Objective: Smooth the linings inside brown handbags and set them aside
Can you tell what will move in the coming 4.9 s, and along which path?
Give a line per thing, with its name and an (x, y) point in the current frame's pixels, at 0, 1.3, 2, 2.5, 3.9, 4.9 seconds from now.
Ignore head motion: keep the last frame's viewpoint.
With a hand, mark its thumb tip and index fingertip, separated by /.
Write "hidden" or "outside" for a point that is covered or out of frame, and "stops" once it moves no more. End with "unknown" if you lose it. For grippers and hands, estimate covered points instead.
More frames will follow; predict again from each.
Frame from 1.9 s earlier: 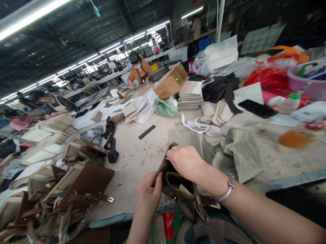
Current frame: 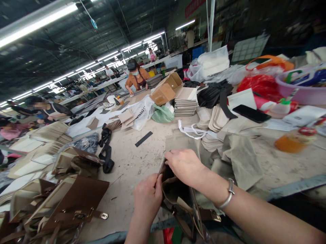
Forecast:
brown handbag with olive lining: (179, 198) (177, 196) (177, 194) (178, 193) (176, 191) (189, 193)
left hand: (160, 177)/(161, 185) (162, 165)/(160, 173) (163, 163)/(162, 168) (165, 157)/(164, 162) (168, 151)/(166, 156) (161, 168)/(166, 152)
right hand: (168, 162)/(170, 161) (172, 155)/(174, 158) (170, 154)/(173, 156) (171, 153)/(175, 156) (191, 222)/(184, 177) (217, 180)/(204, 157)

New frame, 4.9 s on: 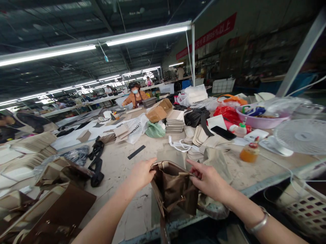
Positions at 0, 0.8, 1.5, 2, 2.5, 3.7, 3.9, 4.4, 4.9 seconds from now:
brown handbag with olive lining: (174, 190) (180, 192) (180, 196) (179, 196) (182, 195) (180, 193) (182, 192) stops
left hand: (153, 172)/(157, 159) (176, 187)/(177, 181) (177, 185)/(182, 181) (184, 189)/(184, 181) (182, 184)/(182, 189) (177, 177)/(180, 181) (179, 178)/(181, 182) (179, 178)/(182, 182) (179, 174)/(181, 178)
right hand: (194, 177)/(185, 160) (189, 174)/(185, 168) (194, 183)/(184, 178) (194, 184)/(184, 181) (192, 185)/(187, 176) (190, 180)/(186, 169) (192, 179)/(186, 169) (192, 179)/(189, 179) (191, 176)/(189, 178)

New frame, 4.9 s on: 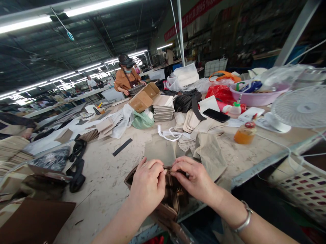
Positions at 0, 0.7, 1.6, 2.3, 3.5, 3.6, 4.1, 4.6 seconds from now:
brown handbag with olive lining: (165, 195) (166, 197) (156, 208) (155, 207) (155, 206) (154, 206) (167, 207) (166, 208)
left hand: (162, 171)/(164, 176) (162, 171)/(164, 176) (158, 179)/(159, 184) (149, 177)/(149, 183) (147, 187)/(142, 190) (144, 183)/(142, 187) (160, 170)/(160, 175) (159, 169)/(159, 174)
right hand: (177, 172)/(173, 175) (175, 173)/(180, 182) (162, 185)/(167, 177) (165, 181)/(170, 189) (159, 175)/(168, 183) (160, 176)/(168, 184) (178, 181)/(185, 191) (172, 188)/(175, 175)

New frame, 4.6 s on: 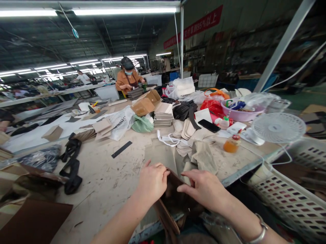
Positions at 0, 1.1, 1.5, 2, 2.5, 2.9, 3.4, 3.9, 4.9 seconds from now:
brown handbag with olive lining: (175, 203) (168, 204) (176, 202) (176, 202) (177, 200) (177, 199) (177, 197) (176, 198) (174, 198)
left hand: (167, 171)/(166, 176) (143, 187)/(153, 161) (163, 176)/(161, 171) (162, 172)/(162, 175) (161, 168)/(159, 172) (161, 168)/(159, 171) (162, 167)/(160, 171) (161, 167)/(160, 171) (159, 170)/(159, 175)
right hand: (179, 187)/(181, 176) (178, 175)/(183, 181) (180, 175)/(185, 181) (180, 175)/(185, 182) (174, 178)/(176, 176) (170, 170)/(175, 173) (171, 166)/(175, 173) (167, 170)/(168, 170) (168, 165)/(172, 171)

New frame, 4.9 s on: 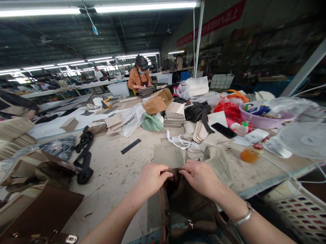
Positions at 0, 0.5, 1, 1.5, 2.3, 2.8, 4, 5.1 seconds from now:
left hand: (171, 174)/(171, 178) (171, 173)/(170, 176) (172, 172)/(171, 176) (171, 171)/(171, 176) (167, 170)/(169, 175) (169, 173)/(168, 170) (165, 169)/(168, 171) (174, 166)/(177, 166)
right hand: (182, 170)/(185, 176) (182, 170)/(185, 175) (182, 171)/(186, 175) (176, 170)/(176, 170) (174, 179)/(177, 170) (175, 169)/(174, 171) (180, 167)/(180, 171) (184, 170)/(178, 166)

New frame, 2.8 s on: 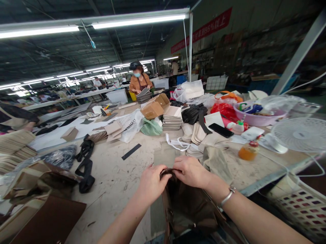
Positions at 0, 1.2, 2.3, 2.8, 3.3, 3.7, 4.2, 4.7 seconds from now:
brown handbag with olive lining: (188, 207) (189, 204) (192, 205) (186, 195) (177, 188) (178, 190) (180, 202) (184, 209)
left hand: (168, 175)/(168, 172) (165, 172)/(168, 174) (173, 168)/(176, 168) (173, 170)/(178, 170) (172, 171)/(177, 170) (170, 170)/(175, 170) (165, 174)/(168, 173) (169, 181)/(170, 178)
right hand: (175, 171)/(173, 173) (178, 169)/(180, 173) (183, 171)/(177, 168) (182, 169)/(180, 173) (179, 170)/(177, 172) (177, 170)/(175, 172) (177, 171)/(176, 174) (176, 173)/(176, 176)

